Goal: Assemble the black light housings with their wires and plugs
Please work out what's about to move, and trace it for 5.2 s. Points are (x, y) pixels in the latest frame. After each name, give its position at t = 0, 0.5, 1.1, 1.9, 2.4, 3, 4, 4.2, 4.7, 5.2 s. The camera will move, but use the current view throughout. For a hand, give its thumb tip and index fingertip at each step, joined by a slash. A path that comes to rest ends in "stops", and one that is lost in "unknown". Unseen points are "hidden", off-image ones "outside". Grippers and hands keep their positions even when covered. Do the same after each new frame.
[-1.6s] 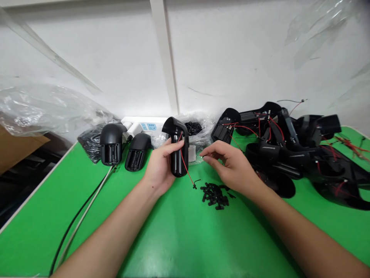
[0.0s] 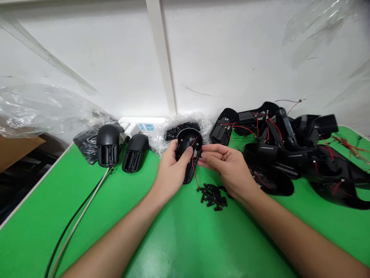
black plastic housing with red and black wires: (190, 154) (190, 153) (190, 154) (187, 156) (188, 150) (197, 160) (200, 161) (201, 161) (201, 160) (198, 159)
left hand: (194, 147)/(191, 146) (194, 147)/(190, 147) (194, 147)/(189, 146) (199, 161)/(192, 149) (200, 167)/(189, 152) (203, 186)/(206, 159) (214, 192)/(214, 165) (213, 187)/(214, 161) (215, 187)/(215, 161) (209, 182)/(210, 159)
right hand: (200, 155)/(201, 151) (197, 159)/(201, 152) (198, 157)/(201, 152) (195, 162)/(203, 157) (193, 167)/(202, 163) (197, 179)/(201, 135) (197, 175)/(199, 140) (197, 172)/(199, 140) (199, 170)/(201, 140) (198, 168)/(198, 136)

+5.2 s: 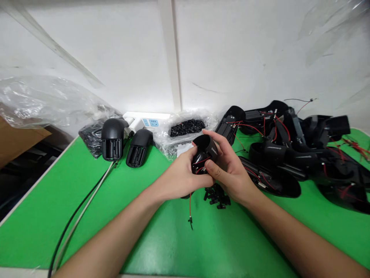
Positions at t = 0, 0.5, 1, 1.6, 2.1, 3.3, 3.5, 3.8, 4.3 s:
black plastic housing with red and black wires: (203, 155) (196, 149) (198, 150) (205, 157) (206, 158) (199, 170) (205, 166) stops
left hand: (214, 179)/(215, 156) (203, 163)/(189, 152) (211, 172)/(208, 149) (218, 184)/(215, 162) (219, 182)/(218, 161) (193, 179)/(199, 164) (189, 178)/(200, 159) (189, 180)/(199, 164) (190, 177)/(199, 162)
right hand: (204, 164)/(204, 132) (207, 154)/(210, 146) (205, 168)/(206, 130) (203, 171)/(201, 135) (204, 169)/(201, 135) (195, 181)/(186, 150) (199, 171)/(189, 149) (202, 157)/(191, 154) (202, 156)/(193, 154)

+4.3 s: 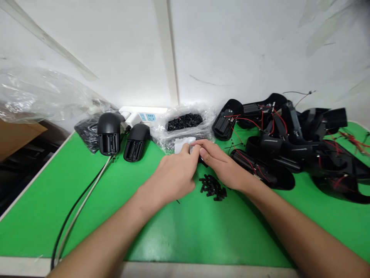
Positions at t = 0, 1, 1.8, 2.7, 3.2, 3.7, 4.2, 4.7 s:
black plastic housing with red and black wires: (201, 161) (188, 149) (186, 152) (186, 157) (186, 154) (186, 156) (183, 153) (176, 143)
left hand: (186, 171)/(196, 157) (194, 149)/(194, 139) (196, 149)/(193, 131) (197, 152)/(193, 143) (197, 139)/(193, 134) (198, 141)/(193, 134) (195, 139)/(189, 136) (177, 130)/(183, 132)
right hand: (198, 150)/(190, 148) (197, 157)/(199, 124) (199, 157)/(197, 124) (203, 159)/(200, 125) (200, 158)/(199, 130) (201, 151)/(200, 132) (198, 154)/(198, 133) (206, 149)/(202, 134)

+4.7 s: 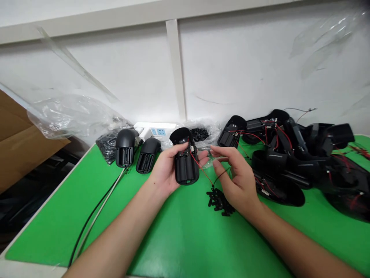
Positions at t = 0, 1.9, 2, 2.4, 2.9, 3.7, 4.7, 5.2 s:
black plastic housing with red and black wires: (185, 156) (155, 130) stops
black plastic housing with red and black wires: (279, 188) (279, 188) (278, 170) (164, 122) (184, 145) (185, 146) (191, 149) (203, 170)
left hand: (187, 144)/(192, 146) (247, 182)/(259, 169) (255, 183)/(266, 155) (187, 145)/(175, 133) (199, 158)/(181, 147) (198, 159)/(181, 148) (201, 163)/(187, 150) (207, 182)/(201, 162)
right hand: (215, 164)/(211, 149) (198, 186)/(185, 171) unknown

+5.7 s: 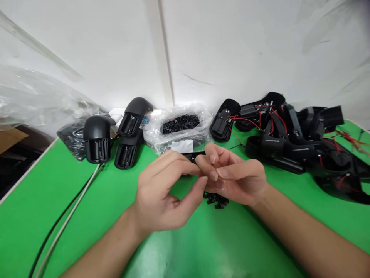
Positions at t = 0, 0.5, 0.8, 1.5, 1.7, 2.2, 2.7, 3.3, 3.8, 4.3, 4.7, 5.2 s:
left hand: (200, 182)/(203, 178) (199, 179)/(200, 180) (198, 178)/(200, 181) (195, 175)/(203, 170) (198, 175)/(208, 168) (197, 176)/(200, 168) (196, 175)/(199, 171) (170, 159)/(172, 174) (196, 173)/(200, 171) (198, 170)/(204, 168) (199, 171)/(203, 171) (234, 222)/(241, 200)
right hand: (220, 176)/(218, 165) (217, 179)/(213, 168) (216, 178)/(214, 168) (215, 171)/(213, 161) (213, 166)/(213, 158) (208, 167)/(211, 160) (204, 169)/(207, 160) (201, 169)/(204, 161) (198, 158)/(201, 165) (200, 156)/(204, 173) (200, 157)/(205, 174) (254, 120)/(251, 149)

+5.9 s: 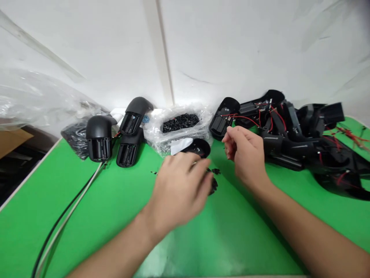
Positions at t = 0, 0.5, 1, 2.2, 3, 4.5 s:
black plastic housing with red and black wires: (195, 152) (189, 153) (180, 149) (176, 149) (180, 151) (180, 158)
left hand: (210, 177)/(209, 163) (192, 162)/(182, 150) (190, 146)/(183, 143) (188, 144)/(182, 142) (191, 146)/(181, 143) (195, 156)/(190, 153)
right hand: (226, 130)/(226, 144) (212, 157)/(208, 159) (211, 164)/(205, 164) (197, 151)/(198, 151) (193, 153)/(195, 149) (191, 163)/(198, 155)

